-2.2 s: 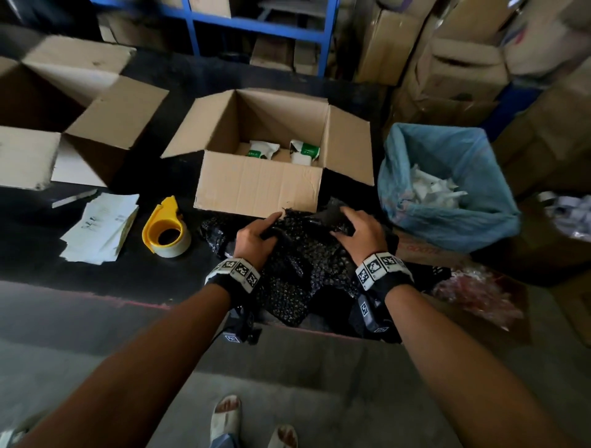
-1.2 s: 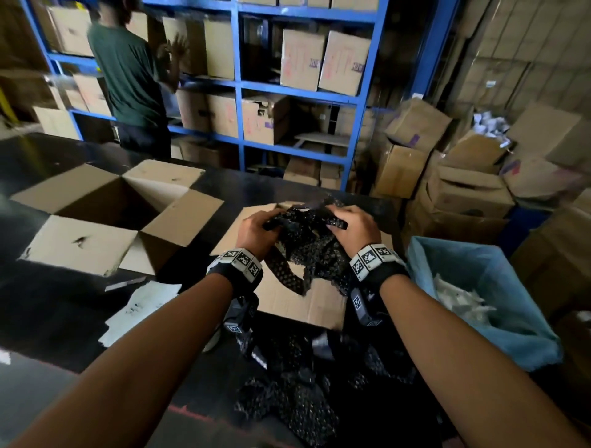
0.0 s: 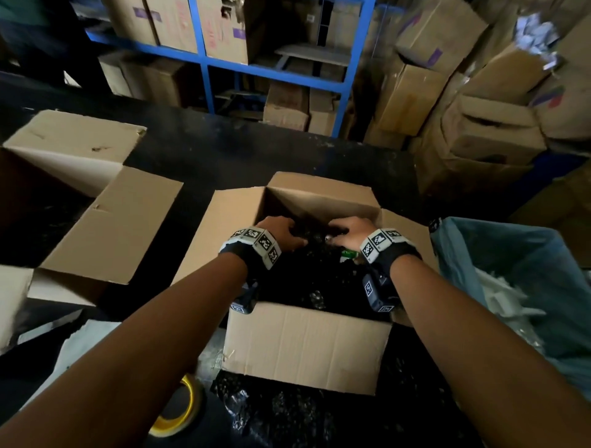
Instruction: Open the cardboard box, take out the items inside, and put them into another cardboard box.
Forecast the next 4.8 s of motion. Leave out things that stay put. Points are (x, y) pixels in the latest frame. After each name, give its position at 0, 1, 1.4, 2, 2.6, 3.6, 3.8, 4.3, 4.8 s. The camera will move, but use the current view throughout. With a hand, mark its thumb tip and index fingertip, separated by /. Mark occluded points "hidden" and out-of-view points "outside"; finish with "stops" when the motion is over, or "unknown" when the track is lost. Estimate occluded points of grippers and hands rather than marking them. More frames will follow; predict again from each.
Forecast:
bunch of black bubble wrap: (300, 414) (300, 414) (300, 414) (300, 414) (316, 397) outside (328, 438) (329, 273) (320, 210)
left hand: (305, 239)/(292, 224) (321, 297)/(316, 281) (343, 366)/(328, 334) outside/(313, 423) outside/(299, 397) outside/(281, 441) outside/(271, 421) (293, 273)/(276, 245) (298, 206)/(286, 194)
right hand: (332, 238)/(329, 223) (362, 272)/(351, 258) (388, 330)/(378, 311) outside/(388, 393) (360, 426)/(353, 379) (385, 439)/(379, 419) (377, 429)/(372, 406) (370, 252)/(366, 235) (341, 199)/(345, 188)

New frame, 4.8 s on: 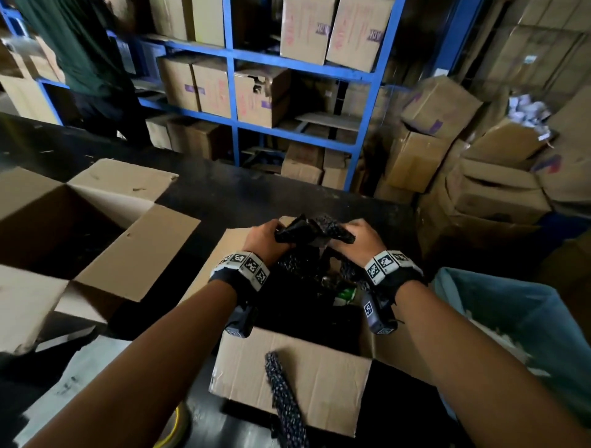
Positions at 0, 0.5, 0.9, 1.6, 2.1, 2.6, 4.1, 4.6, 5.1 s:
bunch of black bubble wrap: (309, 248) (312, 283) (311, 288) (314, 296) (301, 306) stops
left hand: (292, 243)/(283, 233) (305, 269)/(298, 265) (308, 271)/(300, 267) (299, 282)/(311, 273) (316, 270)/(312, 261) (285, 314)/(286, 314) unknown
right hand: (329, 240)/(335, 231) (328, 271)/(325, 263) (325, 285)/(323, 266) (333, 307)/(331, 288) (334, 285)/(337, 267) (331, 309)/(331, 302) unknown

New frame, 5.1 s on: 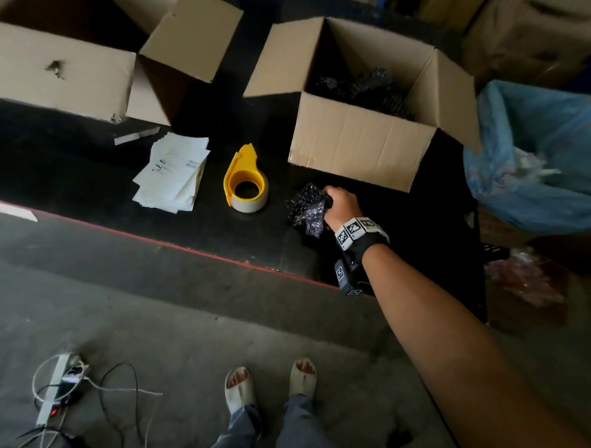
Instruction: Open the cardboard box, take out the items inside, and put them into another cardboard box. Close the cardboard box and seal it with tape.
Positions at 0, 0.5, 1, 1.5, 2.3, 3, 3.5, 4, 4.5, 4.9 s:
brown cardboard box: (368, 103) (368, 103) (368, 103) (368, 103) (368, 103) (368, 103) (368, 103) (368, 103) (367, 101) (385, 82)

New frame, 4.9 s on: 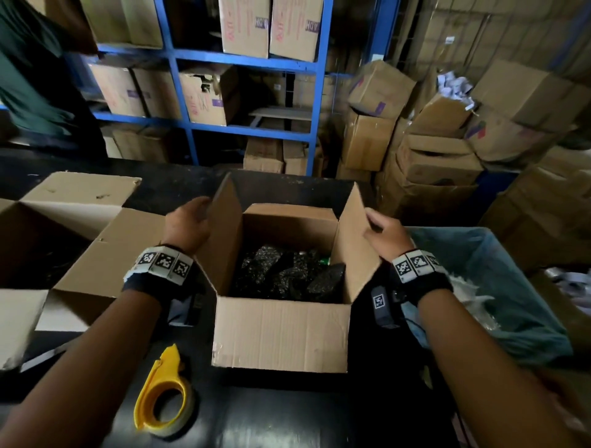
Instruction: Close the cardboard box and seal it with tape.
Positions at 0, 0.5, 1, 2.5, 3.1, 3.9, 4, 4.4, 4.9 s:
brown cardboard box: (286, 282) (291, 290) (288, 294) (289, 264) (289, 257) (289, 267) (288, 268) (289, 271) (302, 279)
left hand: (207, 220)/(209, 200) (257, 301)/(252, 295) (234, 334)/(220, 311) (254, 245)/(248, 228) (255, 243)/(244, 225) (254, 248)/(252, 243) (258, 255)/(252, 245) (271, 272)/(251, 252) (285, 277)/(268, 254)
right hand: (365, 232)/(364, 210) (325, 293)/(322, 282) (345, 330)/(342, 313) (326, 216)/(332, 213) (336, 202)/(348, 179) (328, 251)/(329, 246) (322, 252)/(322, 239) (322, 257)/(323, 242) (336, 282)/(342, 274)

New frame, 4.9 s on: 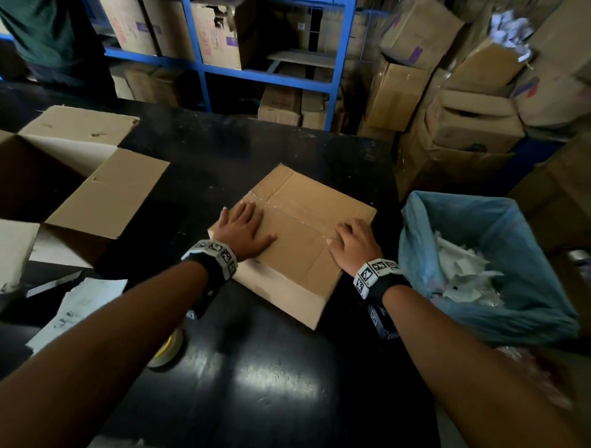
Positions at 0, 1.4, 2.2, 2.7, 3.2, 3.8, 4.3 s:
brown cardboard box: (295, 236) (282, 234) stops
yellow tape dispenser: (166, 347) (139, 333) (151, 315) (183, 278) (232, 201) (248, 183) (248, 170)
left hand: (276, 232)/(261, 207) outside outside (104, 346)/(116, 349) (200, 167)/(218, 188) (232, 161)/(235, 166) (234, 155)/(237, 158)
right hand: (329, 241)/(338, 234) (128, 314)/(164, 303) (157, 300)/(171, 281) (179, 262)/(187, 259) (235, 204)/(245, 175) (254, 188)/(260, 164) (249, 172)/(258, 152)

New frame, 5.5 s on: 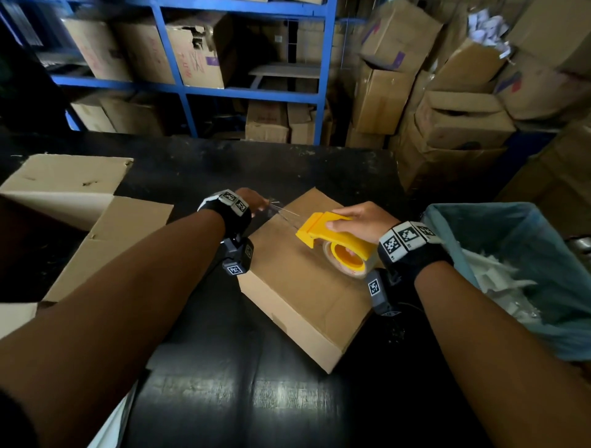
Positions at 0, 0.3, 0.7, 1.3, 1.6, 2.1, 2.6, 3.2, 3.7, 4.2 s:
brown cardboard box: (309, 272) (309, 272) (309, 272) (309, 272) (309, 272) (308, 275) (319, 271) (327, 274) (335, 280) (340, 283)
yellow tape dispenser: (339, 242) (339, 246) (338, 247) (336, 247) (337, 247) (334, 249) (365, 264) (401, 291) (402, 294) (400, 296)
left hand: (267, 203)/(264, 204) (272, 212)/(268, 212) (272, 214)/(272, 216) (276, 217)/(281, 213) (291, 234)/(294, 216) (298, 243)/(305, 224) (297, 242)/(303, 225) (328, 266)/(328, 242) (359, 291)/(350, 256) (374, 317)/(359, 262)
right hand: (325, 225)/(329, 211) (325, 231)/(331, 220) (323, 230)/(330, 221) (320, 229)/(329, 220) (322, 229)/(329, 220) (317, 229)/(324, 216) (351, 245)/(354, 231) (387, 273)/(386, 257) (387, 275)/(384, 259) (393, 276)/(390, 260)

